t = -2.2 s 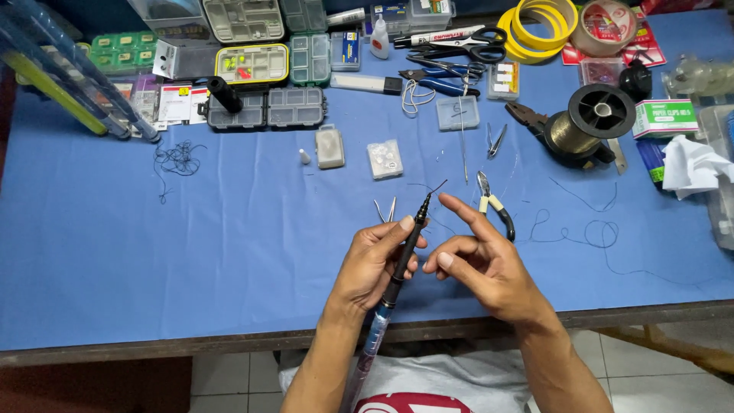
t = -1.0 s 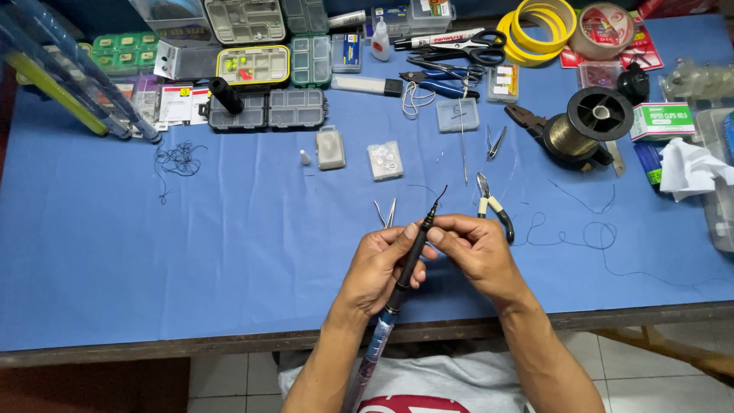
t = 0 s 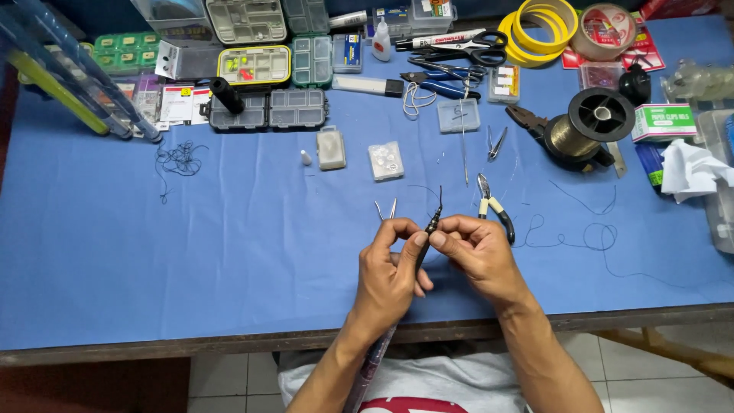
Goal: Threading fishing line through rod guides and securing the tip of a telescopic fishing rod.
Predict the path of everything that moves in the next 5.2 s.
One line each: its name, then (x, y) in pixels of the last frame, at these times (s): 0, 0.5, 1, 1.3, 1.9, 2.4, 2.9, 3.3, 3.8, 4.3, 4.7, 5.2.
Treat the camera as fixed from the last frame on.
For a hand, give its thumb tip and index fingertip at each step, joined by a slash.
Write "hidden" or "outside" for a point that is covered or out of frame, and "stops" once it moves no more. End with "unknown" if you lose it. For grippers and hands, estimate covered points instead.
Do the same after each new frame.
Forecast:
left hand: (417, 235)/(420, 238) (421, 228)/(424, 230) (415, 228)/(421, 233) (410, 225)/(416, 231) (413, 229)/(418, 234) (415, 229)/(419, 234) (415, 229)/(420, 234) (416, 229)/(420, 232) (418, 228)/(423, 230) (415, 237)/(411, 233) (431, 248)/(427, 226) (427, 245)/(424, 224)
right hand: (433, 233)/(429, 235) (432, 229)/(425, 231) (457, 236)/(451, 215) (456, 242)/(450, 219) (442, 240)/(438, 240) (442, 244)/(435, 248) (443, 245)/(436, 249) (442, 245)/(435, 247) (441, 243)/(433, 246) (437, 237)/(431, 241) (441, 232)/(436, 234) (444, 230)/(437, 235)

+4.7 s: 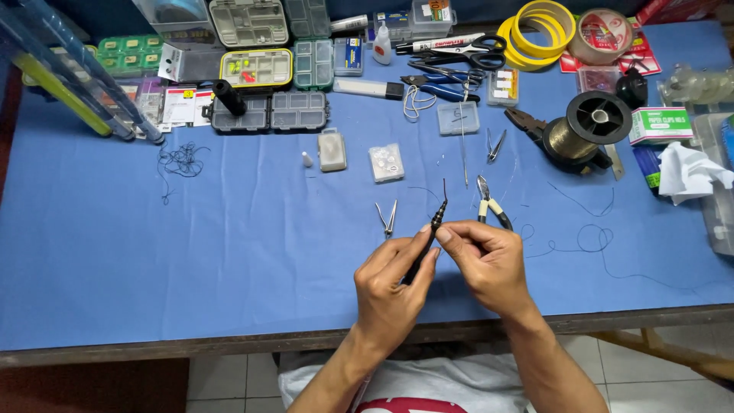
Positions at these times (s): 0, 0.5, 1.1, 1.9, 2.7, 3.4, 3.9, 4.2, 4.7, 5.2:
left hand: (432, 249)/(427, 227) (427, 246)/(425, 225) (423, 244)/(421, 225) (422, 242)/(420, 223) (419, 243)/(417, 224) (423, 246)/(417, 224) (418, 245)/(422, 227) stops
right hand: (441, 233)/(436, 235) (445, 231)/(437, 237) (459, 245)/(461, 252) (542, 194)/(565, 106) (452, 226)/(427, 221) (450, 235)/(444, 241) stops

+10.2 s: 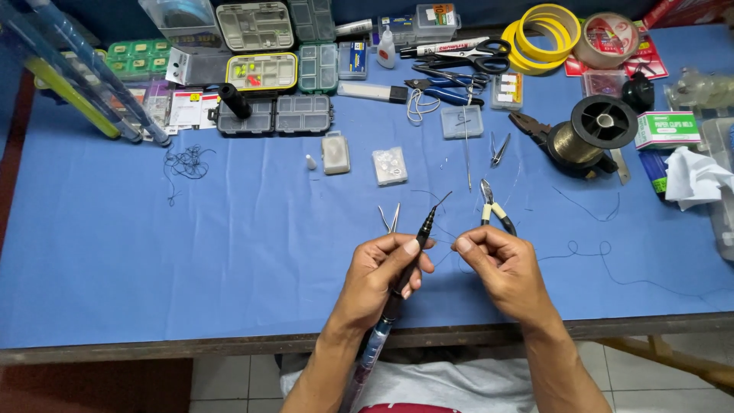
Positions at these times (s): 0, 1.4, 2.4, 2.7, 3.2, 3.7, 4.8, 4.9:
telescopic fishing rod: (393, 304) (390, 307) (378, 303) stops
long black thread: (548, 256) (546, 260) (546, 250) (548, 249) (566, 256) stops
silver nail clipper: (390, 220) (390, 220) (390, 220) (390, 220) (390, 220) (390, 220) (412, 271) (414, 276)
left hand: (417, 243)/(430, 243) (430, 244)/(438, 255) (414, 231)/(412, 257) (415, 233)/(408, 260) (414, 233)/(418, 249) (414, 233)/(416, 253) (411, 231)/(408, 244) (410, 230)/(406, 243)
right hand: (457, 241)/(452, 250) (452, 242)/(447, 252) (508, 148)/(512, 145) (519, 155)/(519, 158) (646, 166)/(644, 174) (591, 178)/(586, 183) (403, 271)/(415, 270) (416, 285)/(424, 286)

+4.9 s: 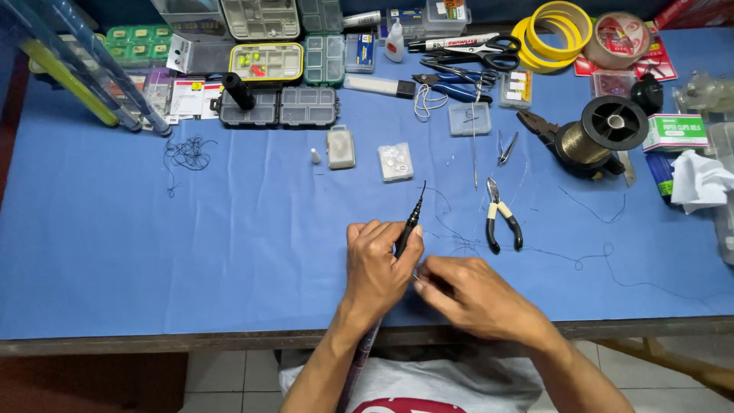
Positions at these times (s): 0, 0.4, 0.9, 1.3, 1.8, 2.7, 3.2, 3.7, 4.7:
silver nail clipper: (420, 276) (483, 215) (452, 199) (449, 208) (446, 210) (448, 209) (447, 210) (535, 165) (546, 207)
left hand: (418, 231)/(413, 243) (431, 217)/(424, 225) (428, 215)/(423, 220) (425, 215)/(419, 221) (424, 218)/(418, 221) (425, 216)/(419, 221) (425, 217)/(419, 222) (426, 214)/(412, 235) (430, 217)/(427, 238)
right hand: (421, 285)/(429, 287) (475, 220)/(478, 234) (447, 212)/(463, 185) (441, 220)/(463, 202) (437, 222)/(459, 206) (443, 222)/(464, 202) (444, 222)/(462, 204) (526, 169)/(547, 154) (448, 219)/(429, 211)

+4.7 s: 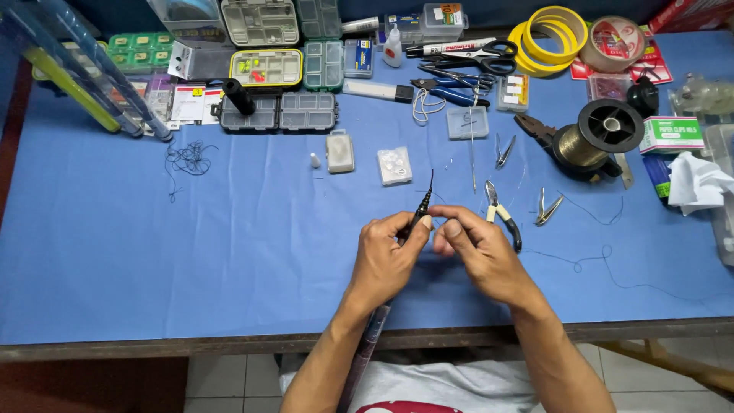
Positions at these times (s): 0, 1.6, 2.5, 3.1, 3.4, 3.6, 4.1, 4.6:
telescopic fishing rod: (387, 295) (369, 295) (380, 296) stops
long black thread: (577, 265) (599, 278) (600, 286) (583, 275) stops
left hand: (430, 219)/(427, 240) (404, 212)/(412, 226) (419, 220)/(426, 238) (413, 221)/(424, 236) (424, 238)/(419, 228) (421, 240)/(407, 235) (417, 230)/(419, 231) (413, 228)/(420, 234)
right hand: (448, 221)/(429, 214) outside/(689, 256) (502, 390)/(435, 381) (439, 227)/(432, 229) (447, 231)/(445, 237) (450, 232)/(448, 238) (459, 230)/(457, 237) (460, 230)/(458, 237)

